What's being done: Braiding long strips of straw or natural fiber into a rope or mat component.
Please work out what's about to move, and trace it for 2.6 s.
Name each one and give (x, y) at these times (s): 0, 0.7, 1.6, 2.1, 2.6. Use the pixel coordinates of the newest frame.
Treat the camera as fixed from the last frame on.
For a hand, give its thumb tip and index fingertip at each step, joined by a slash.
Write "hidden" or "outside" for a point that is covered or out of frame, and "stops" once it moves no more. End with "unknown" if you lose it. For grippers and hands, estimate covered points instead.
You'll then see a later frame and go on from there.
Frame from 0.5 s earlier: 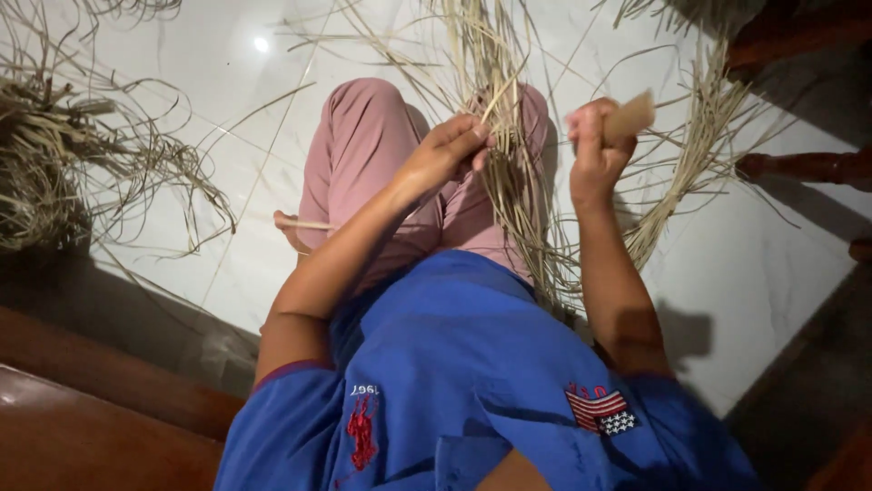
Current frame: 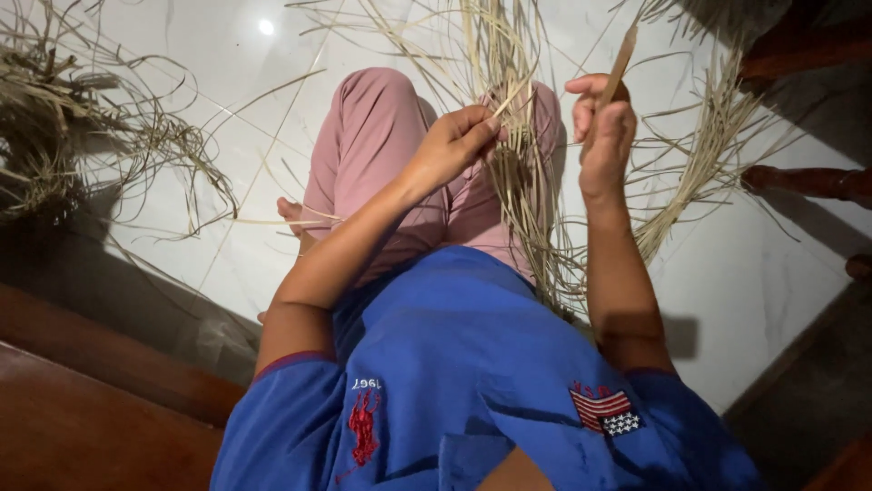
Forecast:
flat bamboo scraper stick: (610, 86) (531, 103) (554, 23) (751, 31) (751, 8)
thin straw strip: (493, 117) (486, 128) (514, 44) (522, 15) outside
left hand: (495, 125)/(502, 141) (496, 125)/(496, 134) (496, 61)/(498, 66) outside/(349, 3) (479, 12)/(480, 2)
right hand: (622, 104)/(572, 87) (509, 101)/(518, 114) outside/(551, 17) (751, 6)/(747, 37) outside

